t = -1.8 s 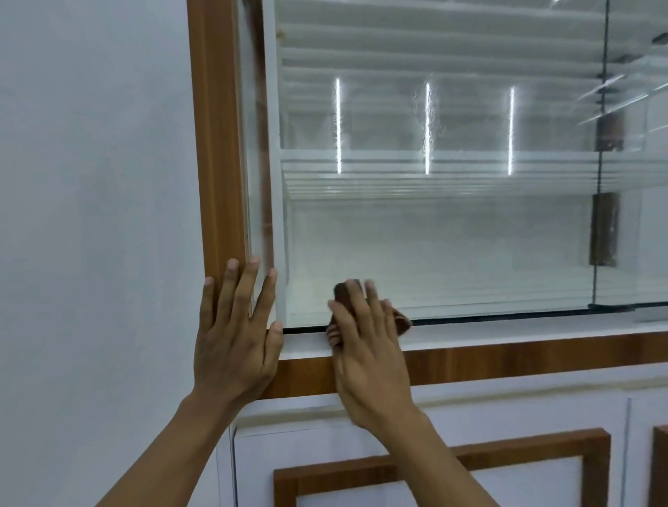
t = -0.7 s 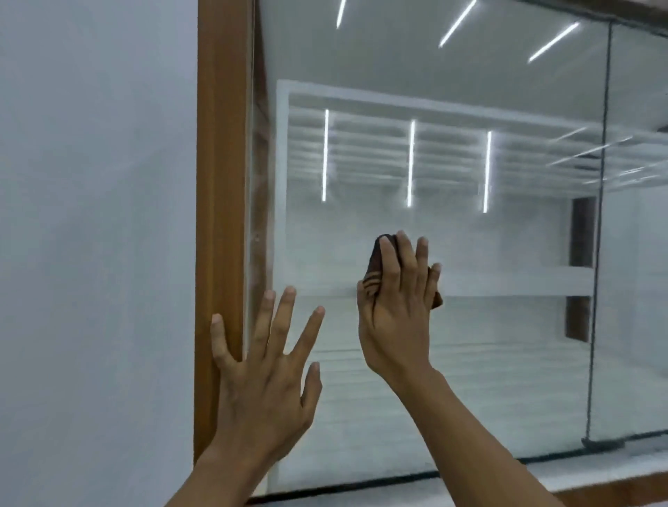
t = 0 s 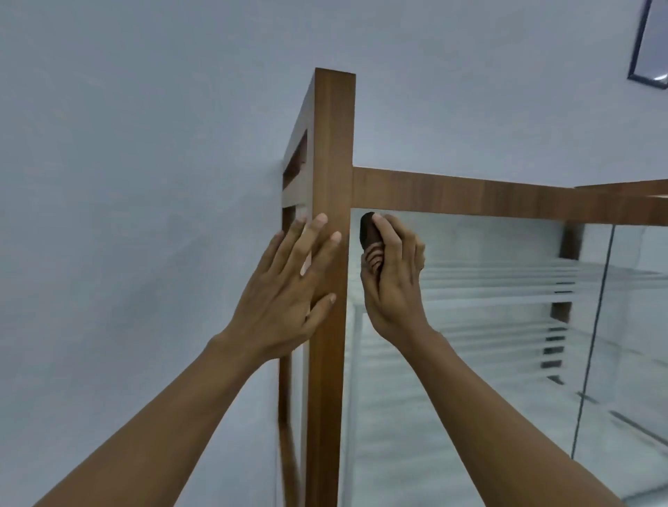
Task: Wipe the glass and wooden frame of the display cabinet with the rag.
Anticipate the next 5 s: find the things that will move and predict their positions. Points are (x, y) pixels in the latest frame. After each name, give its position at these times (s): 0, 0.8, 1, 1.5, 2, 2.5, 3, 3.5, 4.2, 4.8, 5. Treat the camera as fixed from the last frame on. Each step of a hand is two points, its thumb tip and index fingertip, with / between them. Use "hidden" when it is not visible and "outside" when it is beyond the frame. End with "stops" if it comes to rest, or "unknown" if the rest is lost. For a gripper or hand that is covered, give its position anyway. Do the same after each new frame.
dark brown rag: (379, 246) (327, 262) (314, 245) (309, 248) (291, 234) (302, 247) (299, 257) (292, 327) (291, 456) outside (289, 451)
left hand: (335, 290)/(330, 230) (303, 282)/(310, 227) (302, 255)/(317, 217) (306, 256)/(315, 221) (292, 238)/(302, 214) (295, 245)/(301, 219) (296, 255)/(301, 230) (290, 317)/(296, 292) (285, 447)/(294, 422) (287, 460)/(293, 434) (291, 426)/(294, 402)
right hand: (366, 256)/(376, 216) (310, 268)/(327, 226) (310, 252)/(310, 209) (324, 255)/(301, 216) (283, 241)/(299, 214) (309, 248)/(308, 219) (305, 247)/(305, 223) (295, 331)/(293, 307) (289, 459)/(287, 435) outside/(296, 504) (292, 452)/(288, 428)

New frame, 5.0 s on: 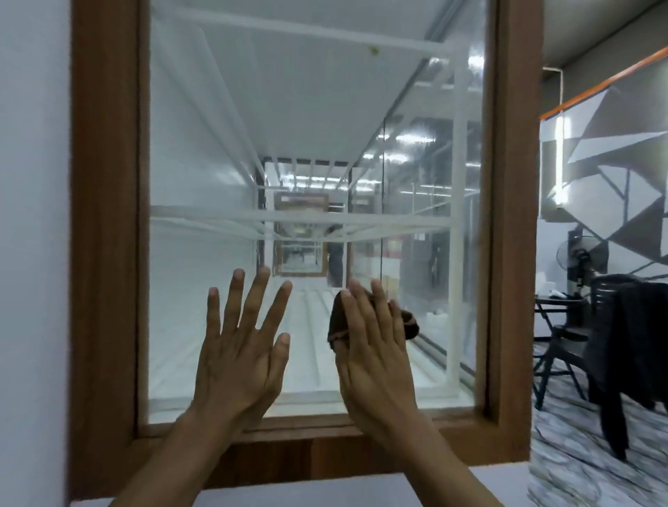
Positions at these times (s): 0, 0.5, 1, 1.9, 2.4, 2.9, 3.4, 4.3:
dark brown rag: (365, 319) outside outside outside (178, 116) (251, 348) (237, 405) (325, 217)
left hand: (283, 335)/(283, 281) outside outside outside (108, 140)/(134, 132) (94, 375)/(120, 320) (100, 430)/(116, 373) (233, 199)/(229, 154)
right hand: (344, 339)/(347, 288) outside outside outside (150, 138)/(148, 84) (230, 381)/(224, 326) (212, 437)/(195, 392) (287, 228)/(299, 189)

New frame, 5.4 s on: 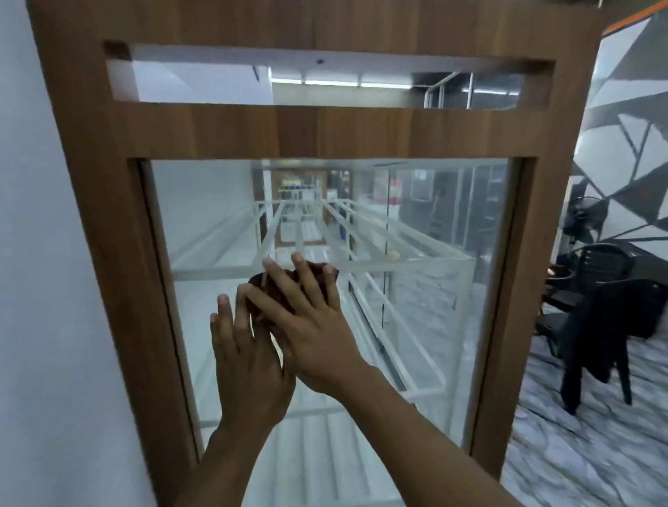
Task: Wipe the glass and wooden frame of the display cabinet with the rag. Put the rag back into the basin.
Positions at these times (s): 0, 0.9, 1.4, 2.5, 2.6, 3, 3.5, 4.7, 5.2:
dark brown rag: (292, 287) (613, 443) outside (504, 277) (492, 273) (445, 256) (415, 244) (387, 233) (385, 233)
left hand: (287, 335)/(255, 289) (592, 463)/(557, 434) (616, 402)/(588, 382) (483, 278)/(475, 276) (472, 275)/(465, 273) (429, 254)/(425, 253) (404, 243)/(401, 242) (380, 231)/(381, 232) (377, 232)/(379, 231)
right hand: (274, 308)/(252, 273) (615, 456)/(591, 418) outside/(652, 394) (503, 277)/(495, 273) (492, 273)/(484, 270) (444, 255)/(438, 252) (413, 243)/(409, 241) (383, 227)/(381, 233) (386, 232)/(386, 234)

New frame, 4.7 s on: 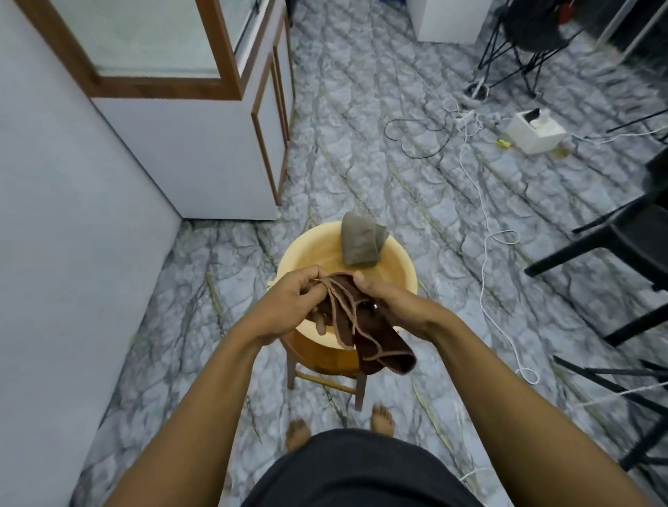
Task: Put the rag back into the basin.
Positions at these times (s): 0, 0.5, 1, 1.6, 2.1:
dark brown rag: (362, 319) (356, 301) (343, 310) (332, 326) (341, 334)
left hand: (327, 283)/(334, 295) (316, 280)/(321, 287) (321, 298)/(325, 279) (303, 310)/(322, 285) (309, 320)/(315, 298)
right hand: (349, 273)/(333, 292) (360, 297)/(361, 294) (354, 301)/(358, 297) (355, 319)/(358, 313) (370, 315)/(359, 314)

